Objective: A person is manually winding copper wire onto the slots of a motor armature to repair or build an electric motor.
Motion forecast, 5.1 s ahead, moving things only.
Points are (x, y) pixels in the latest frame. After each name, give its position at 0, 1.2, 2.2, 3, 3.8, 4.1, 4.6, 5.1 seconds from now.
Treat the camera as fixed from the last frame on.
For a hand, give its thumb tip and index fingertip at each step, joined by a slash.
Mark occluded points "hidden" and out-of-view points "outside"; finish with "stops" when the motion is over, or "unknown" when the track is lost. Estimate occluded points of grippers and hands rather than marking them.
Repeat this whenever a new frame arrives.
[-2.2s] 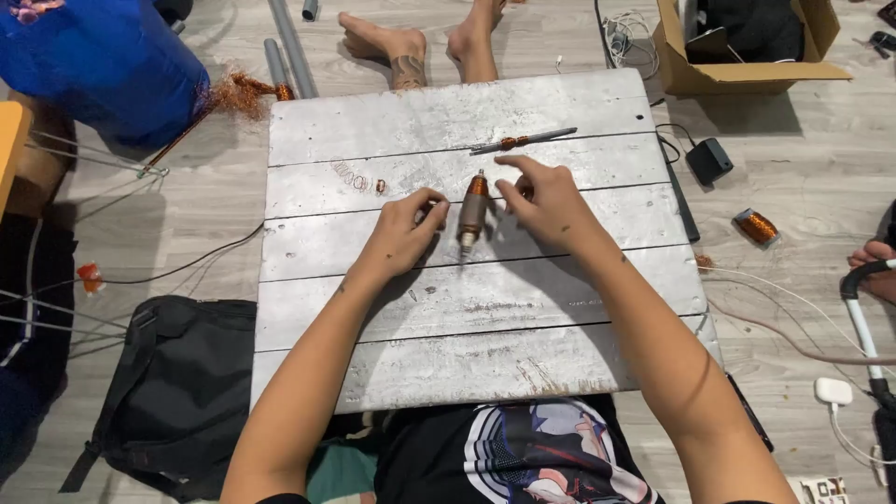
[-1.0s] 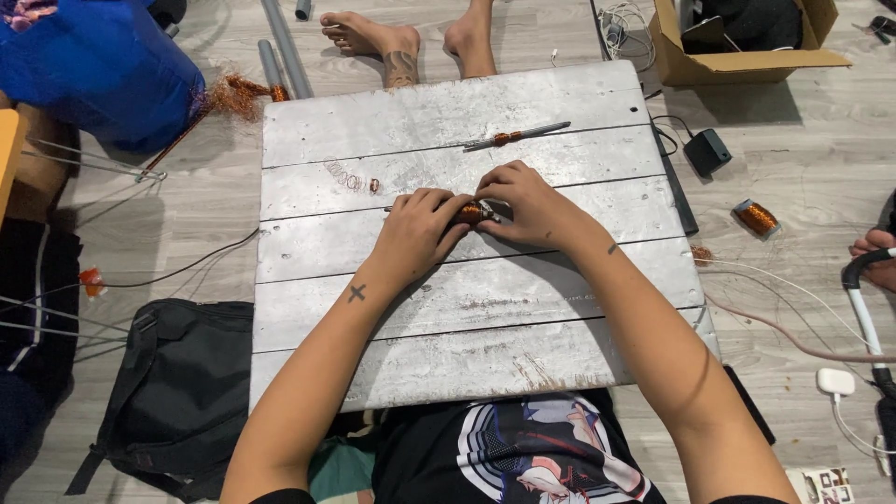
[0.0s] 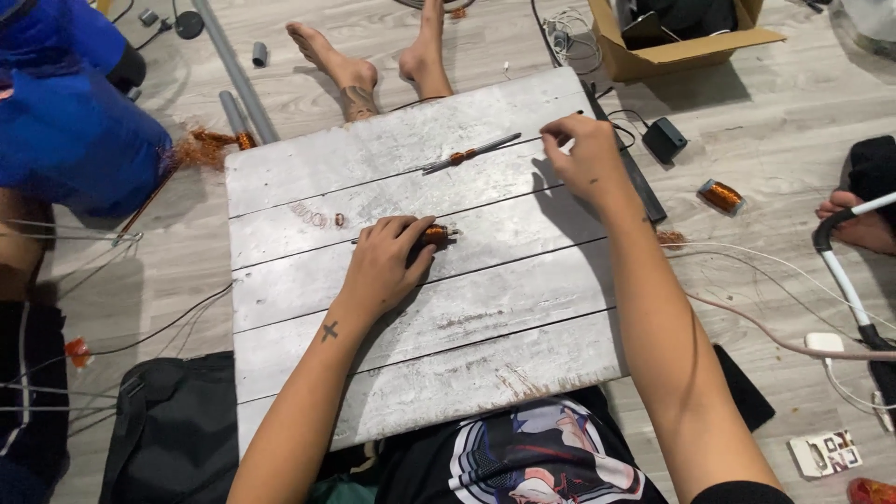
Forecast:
motor armature with copper windings: (426, 235) (424, 233) (424, 233) (424, 233) (424, 233) (424, 233) (410, 223) (443, 237)
thin grey rod wrapped with copper wire: (470, 154) (484, 139) (386, 248) (393, 251) (383, 252) (378, 251) (393, 257) (376, 245)
left hand: (433, 248)/(435, 217) (490, 136)/(488, 132) (395, 228)/(406, 225) (403, 234)/(423, 226) (393, 223)/(412, 235) (387, 223)/(405, 233) (406, 233)/(424, 240) (387, 223)/(405, 233)
right hand: (544, 143)/(542, 136) (506, 189)/(493, 180) (441, 200)/(433, 206) (423, 208)/(426, 210) (429, 231)/(422, 227) (454, 214)/(419, 220) (425, 239)/(410, 241) (459, 250)/(417, 225)

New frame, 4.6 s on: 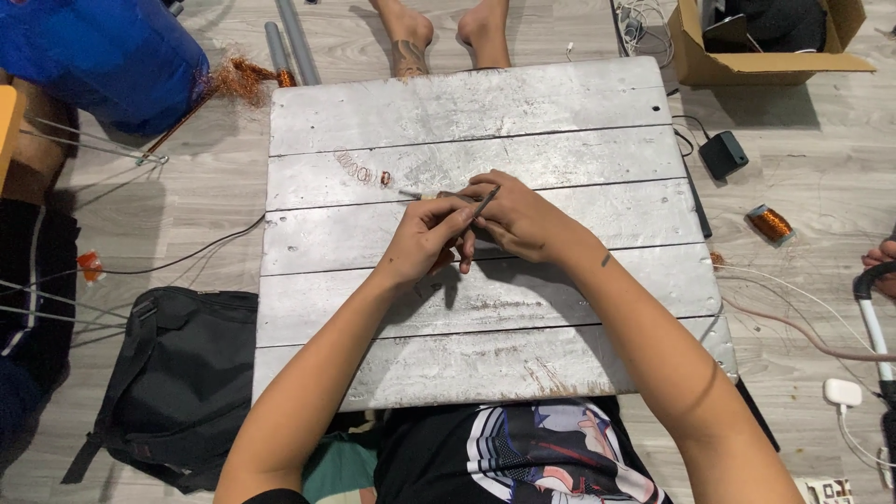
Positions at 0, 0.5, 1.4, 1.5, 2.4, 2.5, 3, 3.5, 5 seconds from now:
motor armature with copper windings: (459, 199) (490, 218) (547, 151) (548, 148) (551, 143) (549, 144) (551, 144) (552, 144) (564, 129)
thin grey rod wrapped with copper wire: (461, 231) (448, 215) (459, 220) (462, 221) (478, 256) stops
small loose copper wire coil: (368, 174) (368, 174) (368, 174) (368, 174) (368, 174) (368, 174) (368, 174) (362, 176) (351, 215)
left hand: (468, 208)/(484, 218) (451, 194)/(467, 207) (473, 208)/(480, 220) (475, 207)/(484, 219) (482, 265)/(488, 247) (485, 250)/(481, 222) (392, 187)/(339, 120) (366, 187)/(334, 111) (347, 238)/(339, 202)
right hand: (481, 218)/(463, 217) (511, 234)/(474, 201) (553, 165)/(551, 136) (551, 163)/(552, 134) (556, 161)/(557, 127) (556, 162)/(557, 128) (555, 163)/(557, 127) (557, 163)/(557, 125) (358, 237)/(345, 195)

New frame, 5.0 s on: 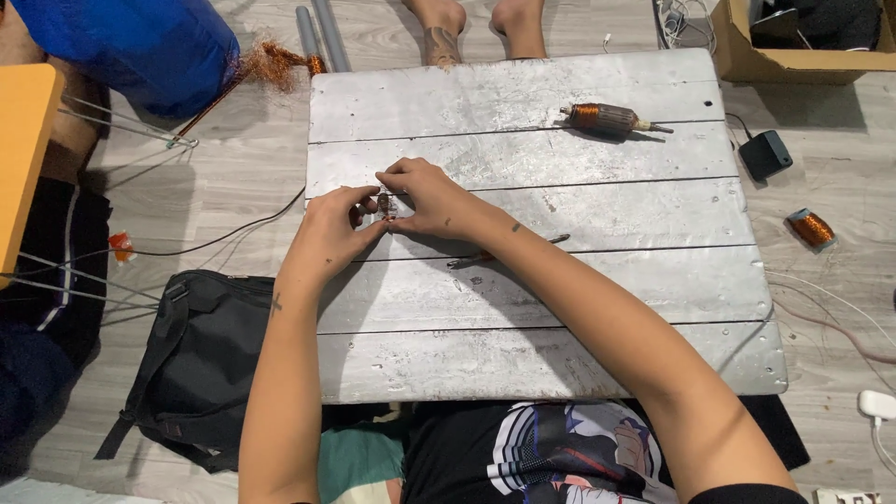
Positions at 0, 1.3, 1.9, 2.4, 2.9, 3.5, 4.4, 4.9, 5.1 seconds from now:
small loose copper wire coil: (382, 206) (461, 207) (565, 191) (554, 198) (561, 198) (561, 204) (555, 208) (550, 212) (548, 214)
left hand: (382, 229)/(374, 193) (452, 217)/(454, 210) (544, 196)/(560, 191) (539, 206)/(550, 196) (541, 211)/(560, 197) (545, 212)/(560, 198) (543, 219)/(552, 203) (548, 224)/(555, 202) (546, 225)/(550, 209)
right hand: (391, 229)/(379, 185) (468, 218)/(459, 193) (556, 210)/(561, 171) (545, 218)/(549, 177) (543, 227)/(542, 175) (560, 216)/(543, 180) (553, 226)/(537, 184) (556, 222)/(541, 167) (556, 218)/(540, 171)

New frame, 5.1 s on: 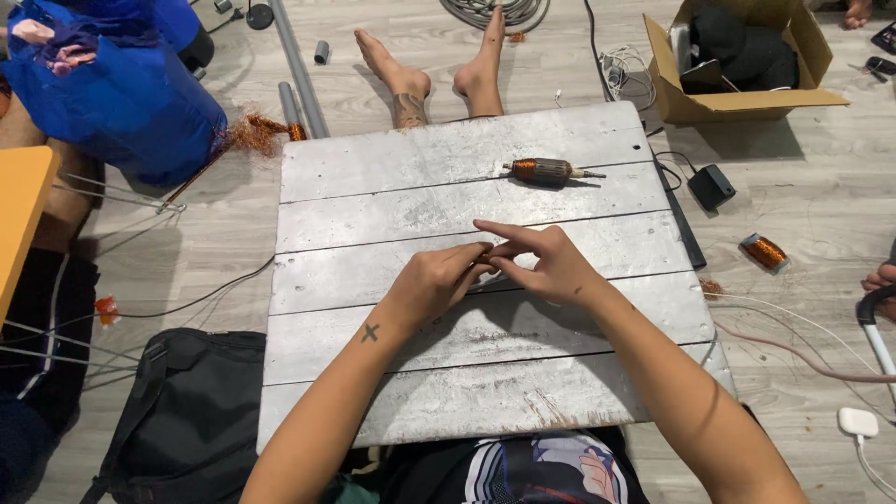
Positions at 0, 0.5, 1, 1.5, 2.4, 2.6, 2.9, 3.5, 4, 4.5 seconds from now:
small loose copper wire coil: (486, 255) (483, 254) (487, 251) (486, 242) (482, 248) (486, 245) (487, 246) (484, 237) stops
left hand: (487, 264)/(491, 250) (488, 266)/(489, 247) (489, 262)/(494, 242) (485, 259)/(490, 226) (485, 255)/(489, 235) (480, 256)/(489, 237) (481, 255)/(490, 240) (478, 244)/(481, 232) stops
right hand: (496, 258)/(476, 217) (501, 261)/(468, 225) (497, 252)/(479, 196) (492, 246)/(482, 201) (490, 247)/(476, 205) (487, 252)/(477, 206) (486, 258)/(476, 207) (482, 253)/(481, 205) (480, 250)/(481, 198) (484, 252)/(489, 184)

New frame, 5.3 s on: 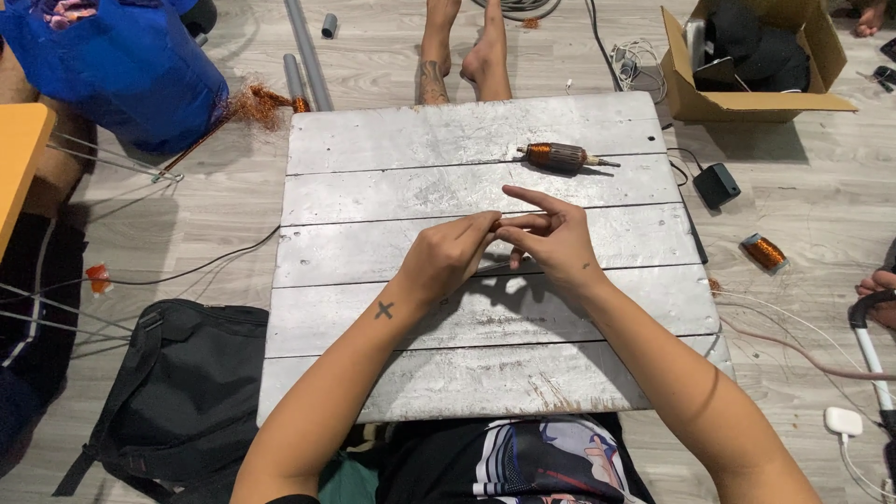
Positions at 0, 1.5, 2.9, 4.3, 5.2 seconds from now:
small loose copper wire coil: (497, 224) (513, 252) (468, 216) (505, 253) (490, 241)
left hand: (494, 228)/(501, 213) (512, 261)/(521, 242) (476, 230)/(478, 209) (502, 274)/(514, 222) (502, 259)/(501, 215)
right hand: (500, 234)/(505, 186) (564, 257)/(498, 190) (635, 204)/(546, 169) (501, 244)/(506, 246) (499, 242)/(490, 240)

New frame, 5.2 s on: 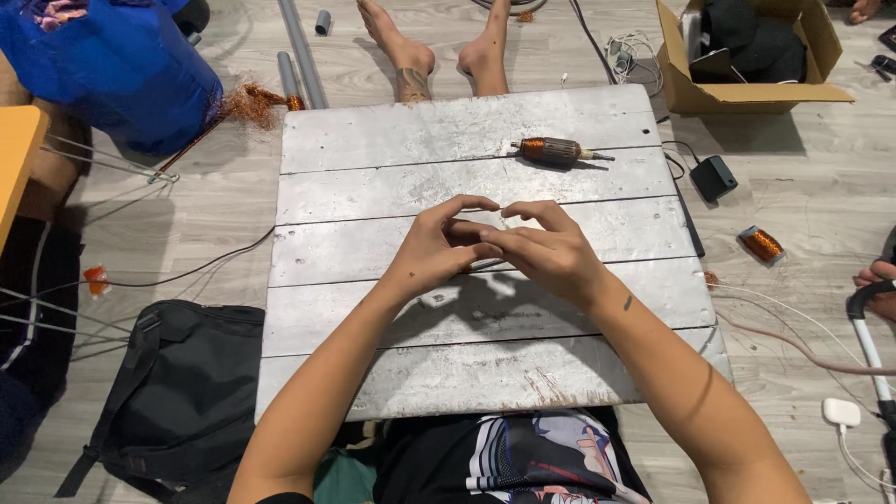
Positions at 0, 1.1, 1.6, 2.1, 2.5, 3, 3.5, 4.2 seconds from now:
small loose copper wire coil: (483, 235) (498, 241) (490, 228) (501, 231) (498, 237) stops
left hand: (495, 253)/(494, 209) (493, 241)/(498, 203) (501, 239)/(495, 218) (494, 241)/(499, 223) (487, 236)/(496, 232) (484, 228)/(488, 227) (478, 221)/(484, 220) (480, 227)/(487, 229)
right hand: (492, 236)/(482, 234) (496, 236)/(501, 193) (494, 225)/(485, 217) (500, 232)/(502, 195) (498, 243)/(501, 204) (492, 241)/(495, 214) (495, 228)/(491, 220) (498, 227)/(496, 229)

